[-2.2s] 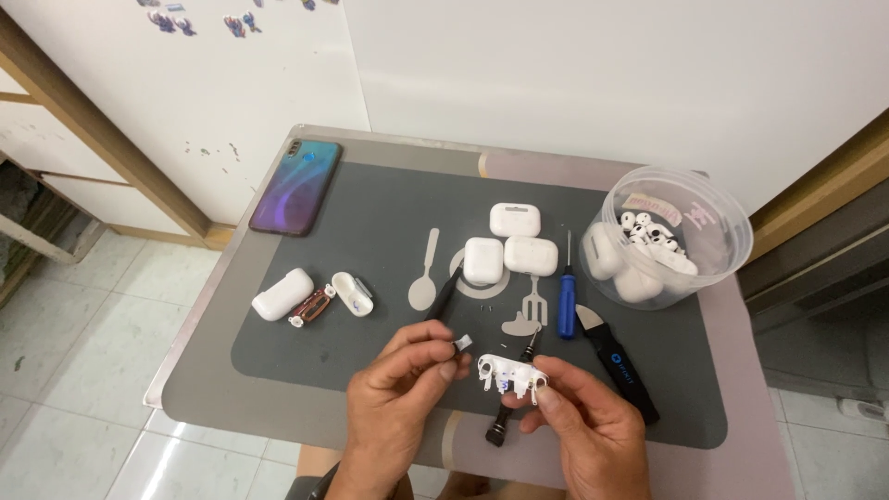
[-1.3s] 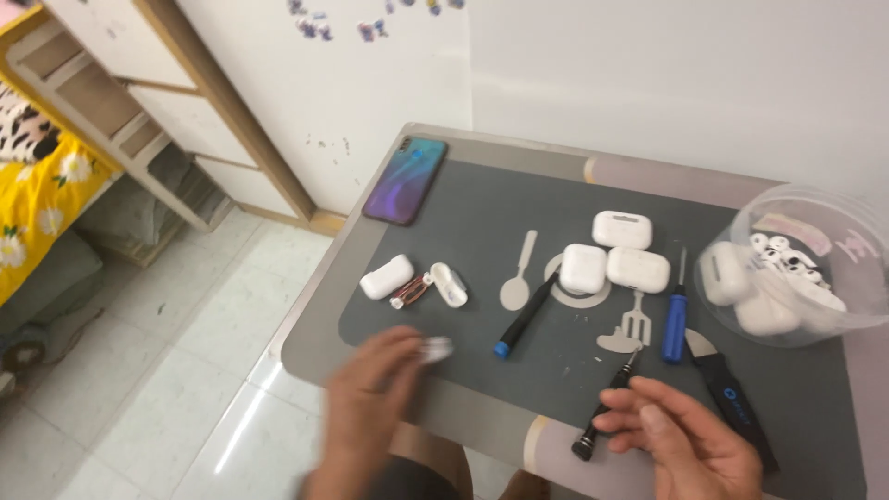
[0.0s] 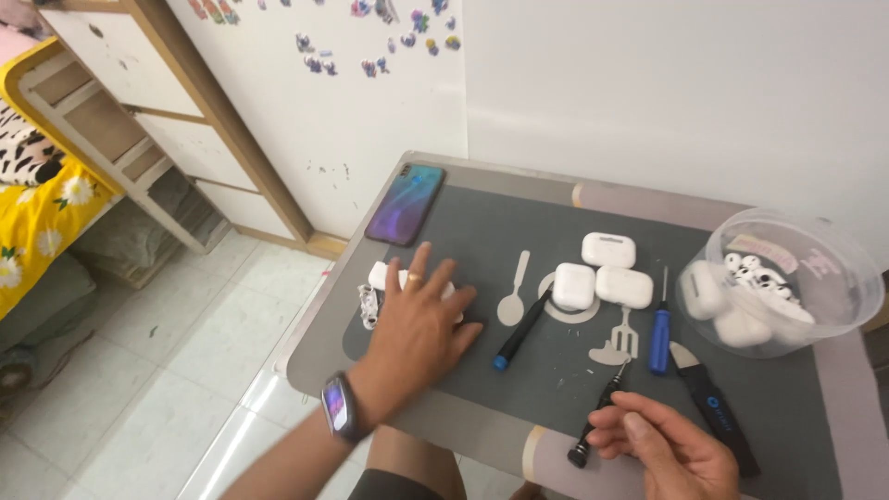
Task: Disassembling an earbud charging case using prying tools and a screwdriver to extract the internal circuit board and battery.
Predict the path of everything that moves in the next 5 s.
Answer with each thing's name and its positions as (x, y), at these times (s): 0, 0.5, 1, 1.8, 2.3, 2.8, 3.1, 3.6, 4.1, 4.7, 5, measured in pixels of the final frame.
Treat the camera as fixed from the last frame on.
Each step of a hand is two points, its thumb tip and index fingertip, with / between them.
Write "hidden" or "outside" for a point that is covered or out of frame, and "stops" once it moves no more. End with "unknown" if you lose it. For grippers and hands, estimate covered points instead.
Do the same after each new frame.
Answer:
white case lid: (450, 297) (418, 302) stops
white earbud charging case shell: (624, 287) (624, 287) (624, 287) (656, 309) (617, 387) (595, 418) (586, 408) (524, 380) (513, 378) (531, 379) (534, 381)
black-handled prying blade: (710, 403) (710, 403) (710, 403) (710, 403) (710, 403) (710, 403) (710, 403) (710, 403) (709, 391) (606, 440) (589, 445)
left hand: (478, 327)/(470, 300) (442, 316)/(426, 302) (592, 311)/(579, 263) (607, 304)/(675, 284) (598, 402)/(596, 347) (578, 437)/(593, 386) (568, 434)/(569, 366) (502, 362)/(511, 335) (484, 360)/(493, 334) (509, 361)/(526, 339) (513, 365)/(526, 341)
right hand: (629, 416)/(617, 394) (619, 423)/(597, 400) (621, 416)/(599, 392) (671, 396)/(652, 362) (618, 418)/(610, 385) (641, 420)/(602, 459) (626, 421)/(593, 395) (615, 425)/(618, 393) (703, 412)/(723, 359) (608, 452)/(609, 421) (591, 455)/(591, 419)

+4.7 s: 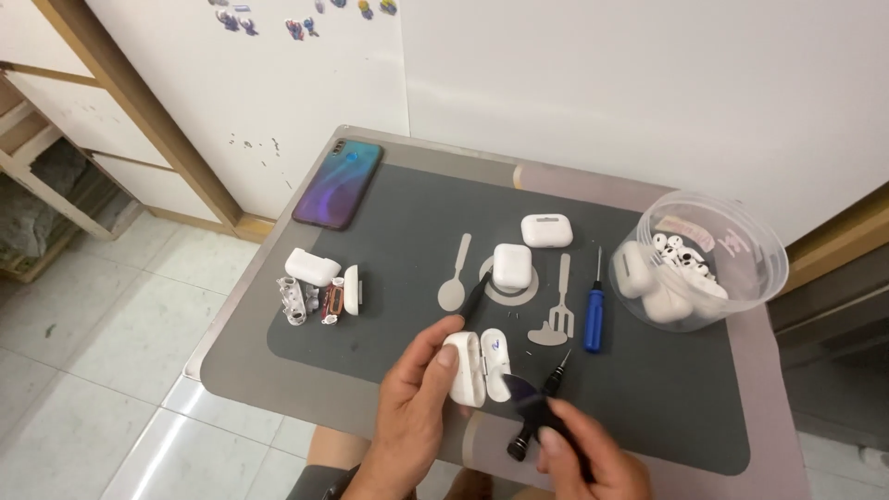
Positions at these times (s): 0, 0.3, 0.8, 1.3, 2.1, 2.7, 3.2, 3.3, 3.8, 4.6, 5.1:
white earbud charging case shell: (471, 368) (474, 370) (473, 374) (480, 381) (486, 389) (488, 412) (488, 396) (491, 395) (492, 402) (463, 386) (469, 397)
black-handled prying blade: (545, 422) (529, 428) (526, 427) (529, 437) (526, 437) (543, 458) (520, 449) (527, 452) (529, 449) (488, 452) (485, 450)
left hand: (449, 350)/(467, 326) (453, 355)/(467, 328) (459, 369)/(463, 337) (475, 374)/(478, 342) (477, 377)/(481, 342) (488, 382)/(496, 351) (472, 368)/(483, 351) (475, 369)/(486, 352) (463, 373)/(486, 360) (425, 352)/(455, 351) (433, 363)/(464, 361)
right hand: (546, 435)/(547, 403) (530, 439)/(530, 402) (527, 440)/(531, 408) (518, 455)/(507, 409) (510, 455)/(505, 472) (520, 450)/(503, 478) (498, 449)/(499, 484) (496, 450)/outside (504, 454)/(509, 493) (474, 463)/(485, 477) (471, 457)/(477, 474)

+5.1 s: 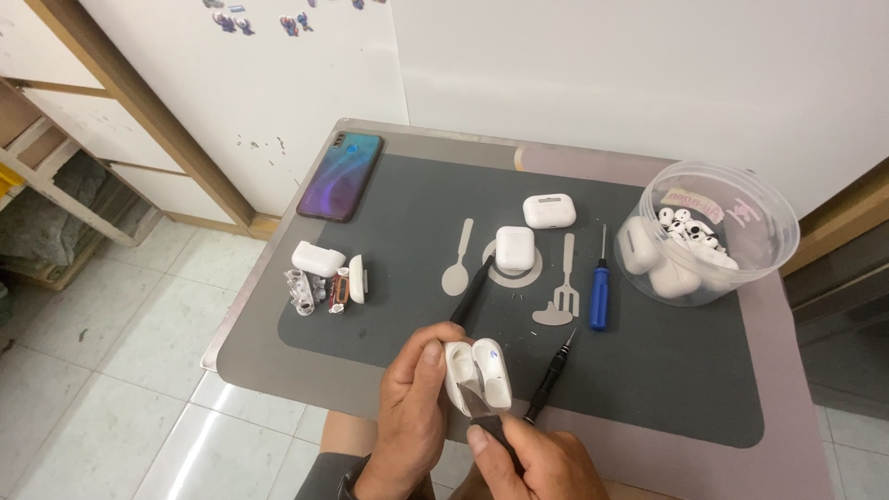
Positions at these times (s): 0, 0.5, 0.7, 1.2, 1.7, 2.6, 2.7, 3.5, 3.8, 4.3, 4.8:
white earbud charging case shell: (471, 376) (489, 376) (493, 368) (493, 371) (506, 362) (498, 358) (491, 358) (416, 336) (402, 351) (413, 345) (414, 218)
black-handled prying blade: (492, 429) (508, 418) (514, 410) (520, 421) (553, 403) (514, 384) (520, 381) (671, 377) (670, 400) stops
case insert with green circuit board: hidden hidden hidden hidden hidden hidden hidden (477, 355) (477, 355) (491, 356) (556, 351)
left hand: (434, 345)/(466, 342) (469, 352)/(481, 334) (473, 352)/(481, 331) (467, 353)/(480, 336) (500, 354)/(500, 322) (501, 358)/(489, 328) (494, 349)/(485, 331) (411, 324)/(412, 293) (397, 310)/(419, 309) (423, 345)/(420, 306) (402, 213)/(419, 193)
right hand: (478, 436)/(487, 453) (493, 424)/(491, 468) (499, 414)/(503, 463) (505, 437)/(508, 472) (535, 406)/(544, 443) (512, 390)/(525, 408) (515, 384)/(540, 409) (658, 365)/(680, 346) (519, 399)/(523, 353) (480, 385)/(483, 310) (543, 384)/(566, 316)

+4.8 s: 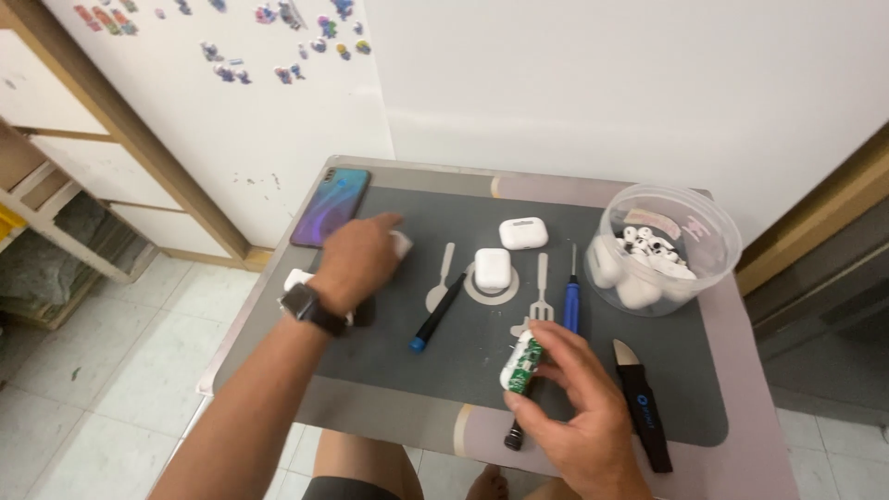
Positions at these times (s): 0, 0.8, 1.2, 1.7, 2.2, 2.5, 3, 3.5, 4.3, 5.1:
white earbud charging case shell: (397, 246) (376, 248) stops
black precision screwdriver: (518, 424) (518, 424) (518, 424) (518, 424) (518, 424) (518, 424) (518, 424) (518, 424) (497, 411) (585, 366)
case insert with green circuit board: (524, 361) (484, 352) (475, 351) (484, 360) (479, 355) (483, 354) (466, 349) (457, 360) (477, 364) (494, 378)
white case lid with blue mark: hidden hidden hidden hidden (500, 379) (501, 379) (492, 379) (463, 267) (402, 232) (402, 232)
left hand: (386, 241)/(402, 223) (488, 373)/(487, 343) (473, 366)/(482, 341) (479, 378)/(490, 355) (458, 358)/(480, 341) (464, 360)/(475, 339) (441, 345)/(460, 328) (434, 365)/(440, 343) (460, 383)/(461, 350) (478, 383)/(484, 367)
right hand: (514, 393)/(531, 328) (512, 394)/(527, 363) (493, 442)/(510, 408) (492, 381)/(483, 363) (504, 375)/(492, 339) (508, 368)/(495, 344) (494, 375)/(491, 339) (449, 255)/(447, 262) (521, 434)/(520, 430) (586, 386)/(624, 371)

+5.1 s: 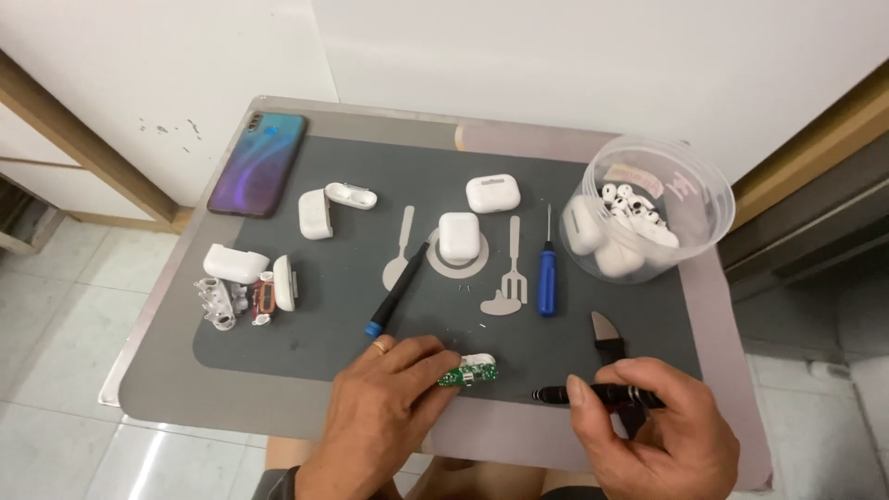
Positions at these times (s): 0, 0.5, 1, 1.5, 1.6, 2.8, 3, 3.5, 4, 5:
black precision screwdriver: (597, 396) (581, 368) (566, 366) (577, 366) (575, 368) (595, 356) (611, 348) (634, 350) (608, 362) hidden
case insert with green circuit board: (468, 371) (468, 372) (466, 373) (473, 379) (473, 380) (481, 363) (491, 366) (494, 376) (495, 376) (488, 381)
left hand: (450, 377)/(457, 359) (455, 379)/(460, 361) (458, 385)/(457, 363) (456, 385)/(464, 366) (457, 383)/(464, 366) (488, 390)/(447, 411) (510, 411)/(493, 415) (481, 392)/(480, 359) (484, 388)/(479, 363) (479, 390)/(480, 366)
right hand: (574, 381)/(618, 364) (568, 356)/(595, 346) (570, 356)/(615, 333) (563, 356)/(608, 330) (560, 357)/(605, 332) (576, 344)/(624, 321) (596, 334)/(648, 310) (609, 327)/(661, 310) (580, 345)/(617, 326) (531, 369)/(506, 355)

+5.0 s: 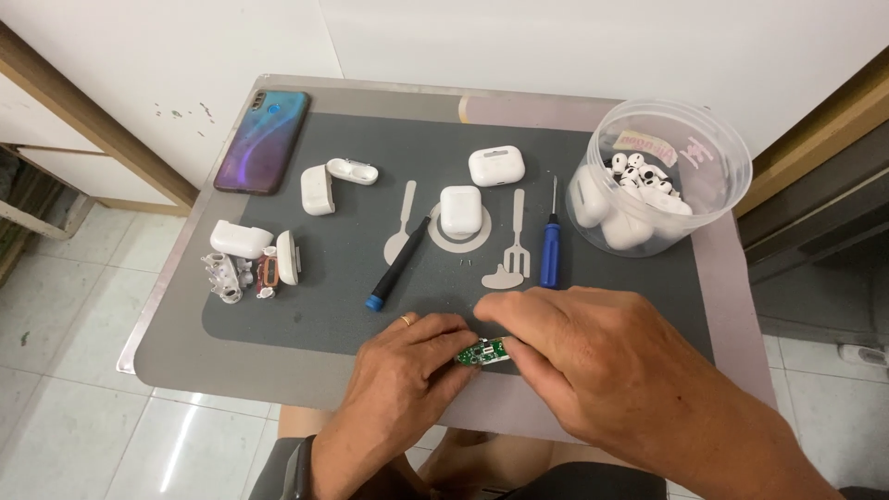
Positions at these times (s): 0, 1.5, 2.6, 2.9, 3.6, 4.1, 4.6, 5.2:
black precision screwdriver: hidden (559, 333) hidden hidden hidden (543, 346) (553, 349) (538, 349)
right hand: (519, 337)/(493, 323) (528, 325)/(502, 290) (512, 325)/(494, 286) (523, 329)/(487, 294) (518, 344)/(475, 297) (514, 345)/(483, 287) (517, 348)/(499, 284) (537, 345)/(498, 286)

